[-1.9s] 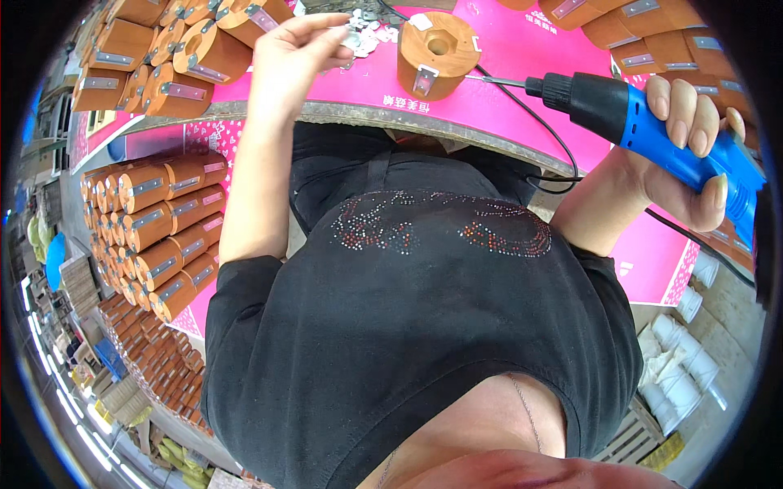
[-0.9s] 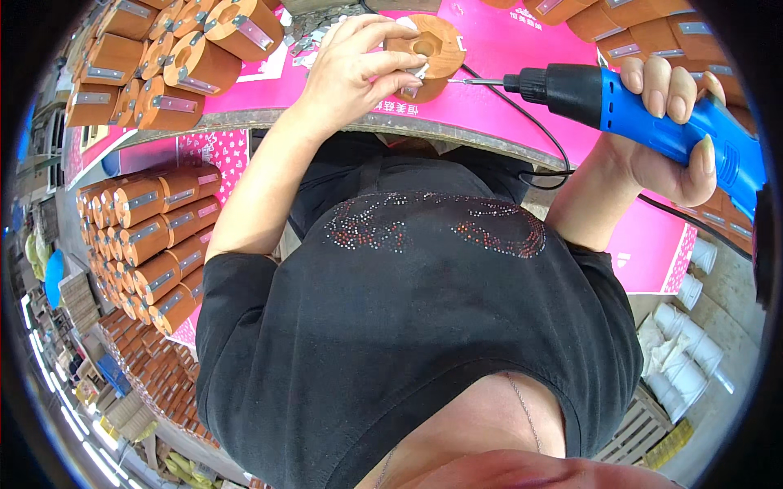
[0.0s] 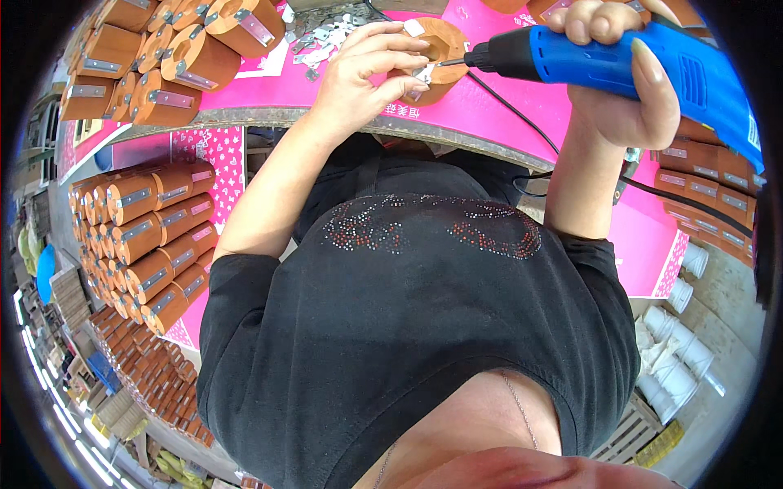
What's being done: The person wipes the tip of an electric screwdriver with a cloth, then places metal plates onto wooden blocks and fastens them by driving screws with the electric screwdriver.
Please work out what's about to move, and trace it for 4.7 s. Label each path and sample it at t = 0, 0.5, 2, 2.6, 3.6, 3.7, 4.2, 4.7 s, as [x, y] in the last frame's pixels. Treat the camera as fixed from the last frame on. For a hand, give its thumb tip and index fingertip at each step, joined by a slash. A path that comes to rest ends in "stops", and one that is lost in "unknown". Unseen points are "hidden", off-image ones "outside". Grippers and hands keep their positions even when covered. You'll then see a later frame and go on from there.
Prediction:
blue electric screwdriver: [599, 61] [568, 19] outside outside [702, 122] [704, 125] [626, 124] [660, 133]
small metal plate: [425, 73] [426, 72] [428, 73] [427, 74] [456, 76] [458, 75] [453, 32] [453, 32]
left hand: [417, 81]/[422, 64] [418, 81]/[422, 64] [417, 80]/[420, 63] [419, 81]/[423, 63] [428, 94]/[435, 56] [442, 93]/[437, 54] [473, 117]/[467, 101] [313, 75]/[297, 66]
right hand: [644, 58]/outside outside outside outside unknown

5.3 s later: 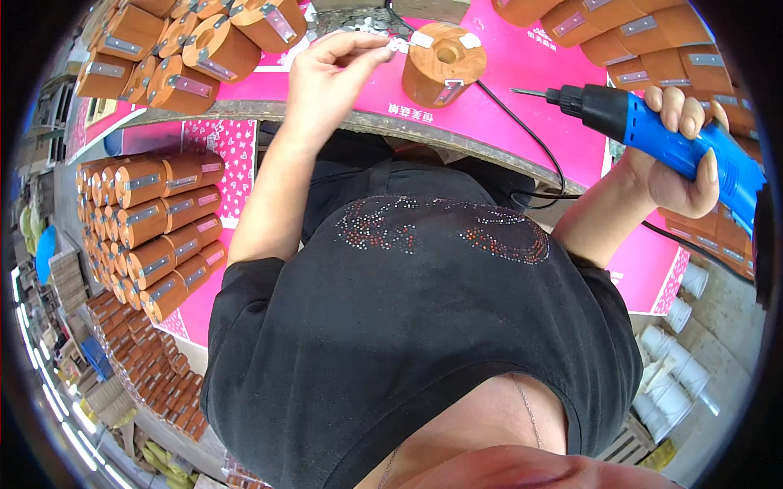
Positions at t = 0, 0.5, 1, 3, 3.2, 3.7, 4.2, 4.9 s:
blue electric screwdriver: [661, 134] [655, 137] [646, 130] [656, 137] [660, 143] [664, 129] [654, 103] [653, 100]
small metal plate: [398, 46] [455, 77] [455, 79] [442, 70] stops
small silver screw: hidden hidden hidden hidden hidden hidden [464, 28] [470, 52]
left hand: [382, 56]/[385, 41] [464, 95]/[452, 69] [456, 93]/[458, 66] outside outside outside [439, 18]/[456, 17] [460, 53]/[467, 45]
right hand: [711, 174]/[721, 107] [708, 178]/[714, 109] [703, 167]/[704, 96] [706, 171]/[719, 105] [710, 182]/[723, 118] [717, 168]/[727, 103] unknown

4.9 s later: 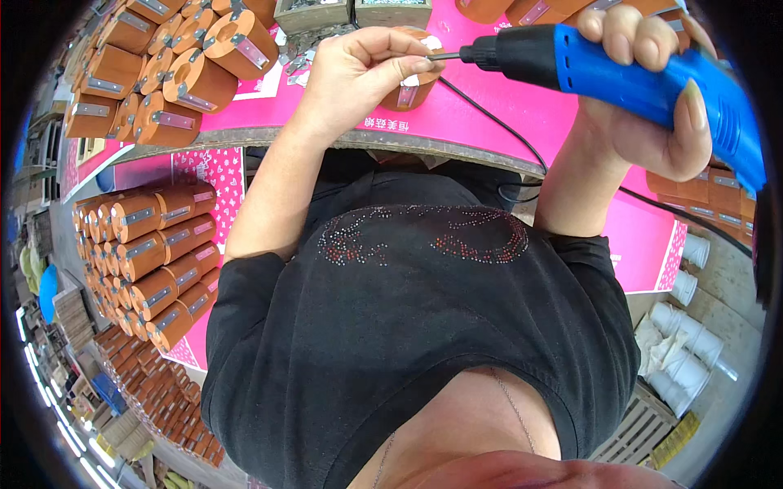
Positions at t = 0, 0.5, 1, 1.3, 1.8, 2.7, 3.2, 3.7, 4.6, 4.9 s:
blue electric screwdriver: [612, 73] [451, 16] [419, 16] [417, 15] [435, 10] [440, 11] [437, 11] [459, 1] outside outside
round wooden block with metal strips: [410, 78] [410, 78] [410, 80] [410, 79] [413, 70] [409, 65] [415, 66] [416, 65] [419, 60] [422, 62]
small silver screw: [429, 57] [416, 67] [410, 69] [409, 68] [409, 69] [398, 70] [402, 67] [398, 64] [347, 61] [339, 55]
left hand: [420, 60]/[427, 51] [407, 66]/[413, 57] [400, 70]/[405, 62] [398, 71]/[403, 64] [411, 77]/[406, 65] [415, 91]/[406, 65] [413, 92]/[406, 67] [412, 92]/[409, 62] [417, 90]/[414, 68] [419, 90]/[414, 69]

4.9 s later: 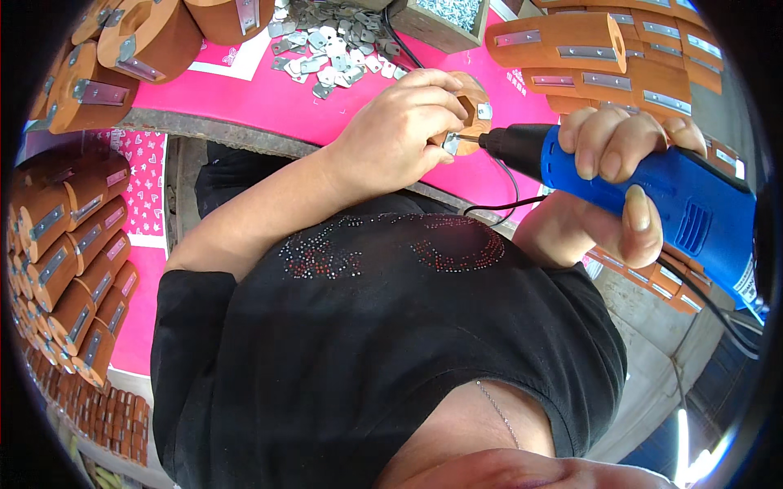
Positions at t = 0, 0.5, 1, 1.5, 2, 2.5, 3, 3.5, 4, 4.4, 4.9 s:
blue electric screwdriver: [630, 181] [615, 197] [635, 205] [653, 192] [640, 193] [639, 159] [669, 193] [636, 252] [628, 253] [621, 247] [624, 237]
round wooden block with metal strips: [460, 114] [462, 112] [454, 107] [461, 117] [437, 141] [437, 141] [437, 141] [454, 117] [452, 120] [451, 119] [442, 105]
small metal plate: [485, 111] [485, 111] hidden hidden hidden hidden hidden [486, 107] [486, 107] [485, 108] [478, 96]
small metal plate: [451, 144] [452, 144] [453, 144] [466, 167] [472, 168] [477, 169] [482, 170] [456, 144] [459, 145] [457, 146] [449, 133]
left hand: [449, 149]/[459, 128] [452, 150]/[461, 127] [444, 156]/[460, 120] [475, 177]/[516, 90] [548, 195]/[626, 126] [555, 180]/[609, 124] [550, 171]/[583, 71] [432, 141]/[459, 115] [435, 139]/[456, 114] [432, 140]/[453, 112] [426, 139]/[451, 101]
right hand: [637, 233]/[687, 128] [620, 260]/[692, 149] [618, 208]/[674, 118] [627, 183]/[673, 121] [628, 206]/[675, 122] [643, 172]/[649, 89] [649, 187]/[658, 143] [661, 275]/[693, 256] [651, 276]/[678, 252] [649, 268]/[675, 243] [650, 259]/[674, 230]

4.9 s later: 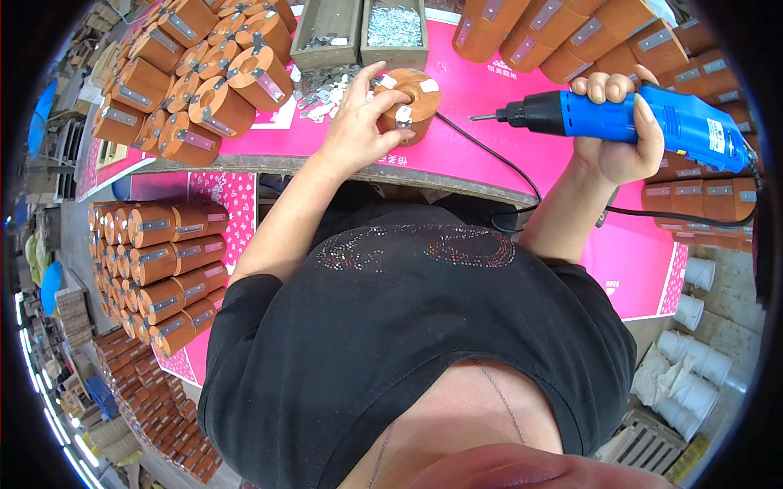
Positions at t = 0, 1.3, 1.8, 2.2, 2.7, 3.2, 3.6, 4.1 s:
blue electric screwdriver: [602, 116] [616, 135] [617, 145] [602, 132] [616, 139] [616, 139] [647, 185] [663, 293]
round wooden block with metal strips: [407, 104] [167, 45] [168, 40] [177, 45] stops
left hand: [409, 134]/[408, 98] [191, 19]/[166, 27] [191, 21]/[159, 29] [451, 143]/[459, 93] [475, 131]/[470, 113] [466, 125]/[468, 127] [509, 105]/[510, 117] [594, 172]/[611, 155]
right hand: [649, 120]/[644, 67] [644, 131]/[642, 83] [650, 145]/[651, 94] [648, 142]/[649, 85] [662, 160]/[661, 104] [657, 148]/[650, 103] [676, 202]/[680, 165] [677, 314]/[693, 297]

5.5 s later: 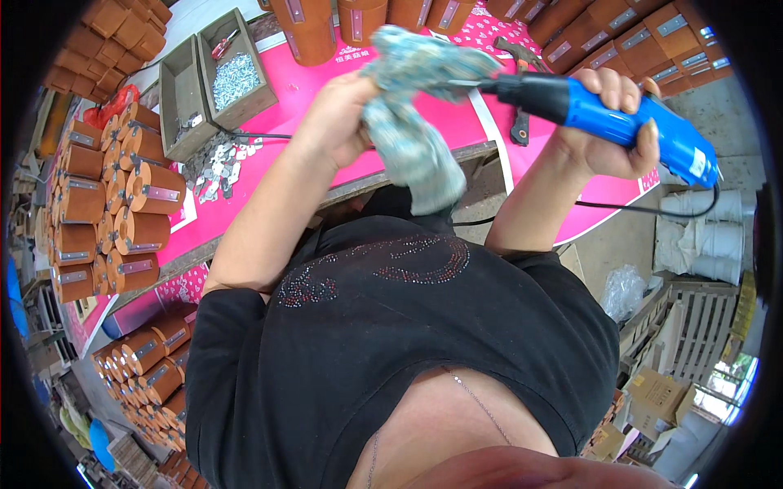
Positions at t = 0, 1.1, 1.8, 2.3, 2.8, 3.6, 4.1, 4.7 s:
blue electric screwdriver: [606, 116] [560, 91] [576, 87] [548, 89] [640, 154] [618, 137] [593, 110] [472, 46]
blue-green striped cloth: [410, 110] [402, 165] [413, 132] [424, 153] [432, 60] [497, 56] [497, 56] hidden
round wooden block with metal strips: [301, 11] [301, 11] [301, 11] [301, 11] [301, 11] outside [261, 45] [283, 142]
left hand: [393, 71]/[413, 80] [382, 95]/[415, 114] [370, 92]/[412, 80] [388, 92]/[432, 94] [429, 25]/[433, 35] outside [274, 56]/[229, 30] [309, 162]/[260, 146]
right hand: [654, 137]/[660, 86] [611, 104]/[595, 41] [618, 96]/[604, 52] [592, 87]/[574, 50] [670, 176]/[669, 151] [652, 152]/[649, 126] [643, 122]/[635, 85] [537, 29]/outside

